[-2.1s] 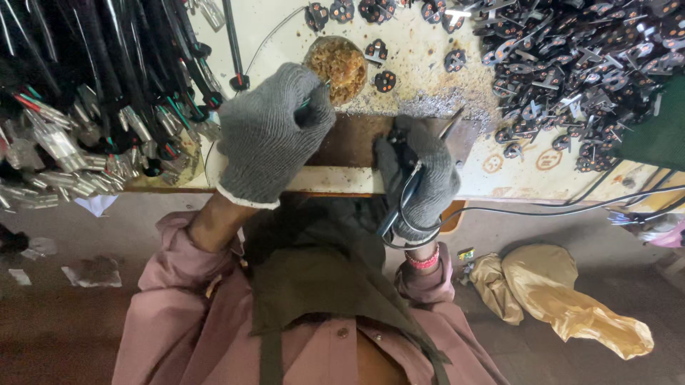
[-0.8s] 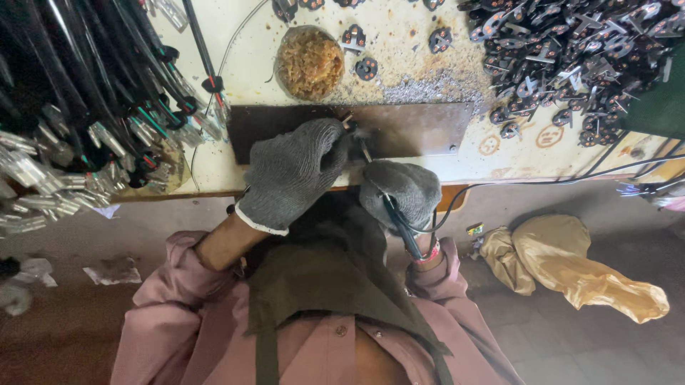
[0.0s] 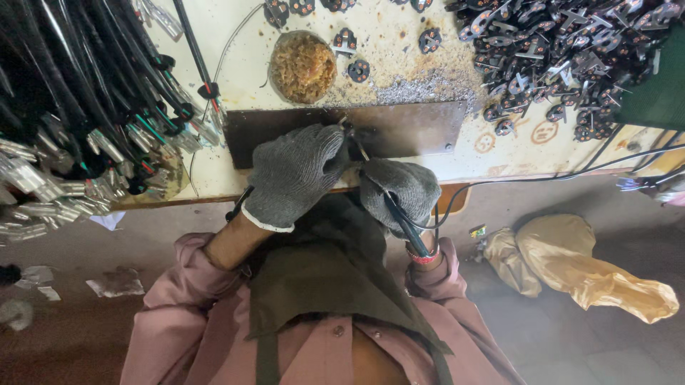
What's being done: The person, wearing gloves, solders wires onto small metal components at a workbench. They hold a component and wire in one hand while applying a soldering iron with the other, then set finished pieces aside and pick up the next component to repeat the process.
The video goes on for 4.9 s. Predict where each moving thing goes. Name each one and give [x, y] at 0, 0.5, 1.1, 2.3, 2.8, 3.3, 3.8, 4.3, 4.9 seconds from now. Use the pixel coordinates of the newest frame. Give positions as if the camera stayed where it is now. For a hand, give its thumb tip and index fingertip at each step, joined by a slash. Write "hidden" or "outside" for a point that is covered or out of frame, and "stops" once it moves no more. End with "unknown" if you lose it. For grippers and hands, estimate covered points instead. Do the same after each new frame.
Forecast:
soldering iron: [392, 205] [384, 203] [395, 197] [424, 181] [388, 168] [417, 175] [388, 187] [402, 184] [410, 197]
black cable with red and green wires: [284, 171] [285, 171] [285, 169] [276, 172] [283, 167] [293, 172] [309, 174] [300, 190] [295, 192]
round black component with metal tab: [348, 129] [347, 130] [348, 127] [341, 136] [339, 135] [337, 135] [345, 130] [340, 145] hidden
left hand: [341, 150]/[339, 136] [342, 158]/[338, 140] [340, 154]/[338, 141] [337, 155]/[330, 150] [350, 160]/[341, 147] [337, 145]/[326, 140] [333, 156]/[324, 141] [335, 174]/[332, 161] [336, 179]/[338, 162]
right hand: [361, 188]/[371, 172] [364, 189]/[376, 171] [363, 189]/[379, 170] [423, 182]/[411, 177] [365, 137]/[385, 132] [375, 152]/[393, 133] [342, 170]/[351, 157] [353, 173]/[365, 159] [364, 172]/[384, 180]

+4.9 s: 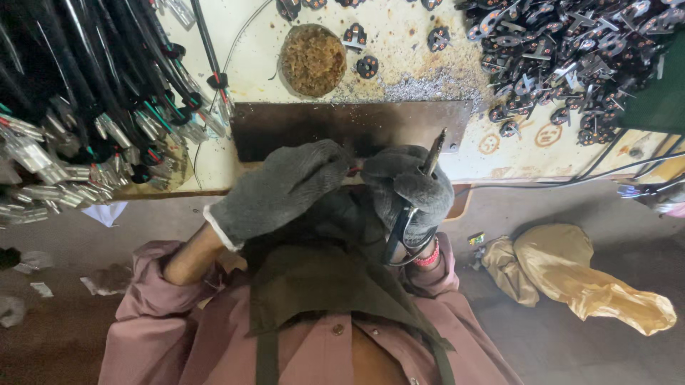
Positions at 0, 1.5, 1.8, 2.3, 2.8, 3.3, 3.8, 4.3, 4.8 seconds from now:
soldering iron: [415, 195] [424, 175] [391, 172] [391, 173] [394, 166] [404, 203] [388, 207] stops
black cable with red and green wires: [300, 186] [236, 118] [297, 189] [298, 174] [300, 171] [298, 170] [289, 168] stops
round black component with metal tab: hidden [247, 40] [348, 135] [354, 132] [357, 130] [351, 131] stops
left hand: [341, 175]/[344, 159] [278, 88]/[273, 84] [338, 169]/[337, 157] [342, 148]/[340, 140] [345, 146]/[340, 134] [344, 144]/[339, 132] [345, 149]/[341, 138] stops
right hand: [370, 169]/[390, 176] [387, 149]/[417, 143] [356, 161]/[364, 138] [364, 147]/[372, 131] [354, 152]/[377, 127] [382, 184]/[385, 167] [368, 189]/[374, 180] [369, 186]/[376, 180] [363, 185]/[370, 176]

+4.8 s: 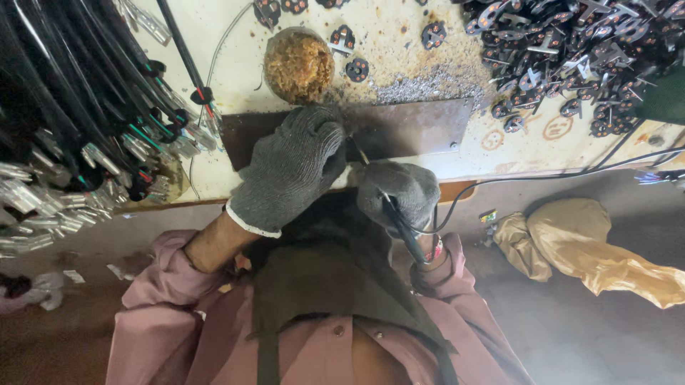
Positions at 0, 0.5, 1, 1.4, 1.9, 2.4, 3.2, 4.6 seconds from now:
soldering iron: [390, 205] [395, 197] [394, 199] [394, 199] [396, 201] [489, 239] [402, 171] [394, 181]
black cable with red and green wires: [285, 171] [285, 172] [275, 170] [273, 170] [268, 168] [268, 165] [270, 165] [274, 164]
round black component with metal tab: [349, 134] hidden hidden hidden hidden hidden hidden [384, 125]
left hand: [339, 151]/[336, 136] [342, 154]/[338, 135] [336, 155]/[340, 134] [332, 164]/[341, 136] [334, 162]/[344, 131] [334, 162]/[344, 131] [342, 154]/[347, 134] [345, 153]/[349, 129]
right hand: [363, 183]/[369, 175] [368, 184]/[375, 168] [369, 186]/[379, 173] [366, 185]/[376, 171] [366, 184]/[373, 171] [446, 188]/[461, 174] [390, 157]/[394, 131] [376, 157]/[370, 143]

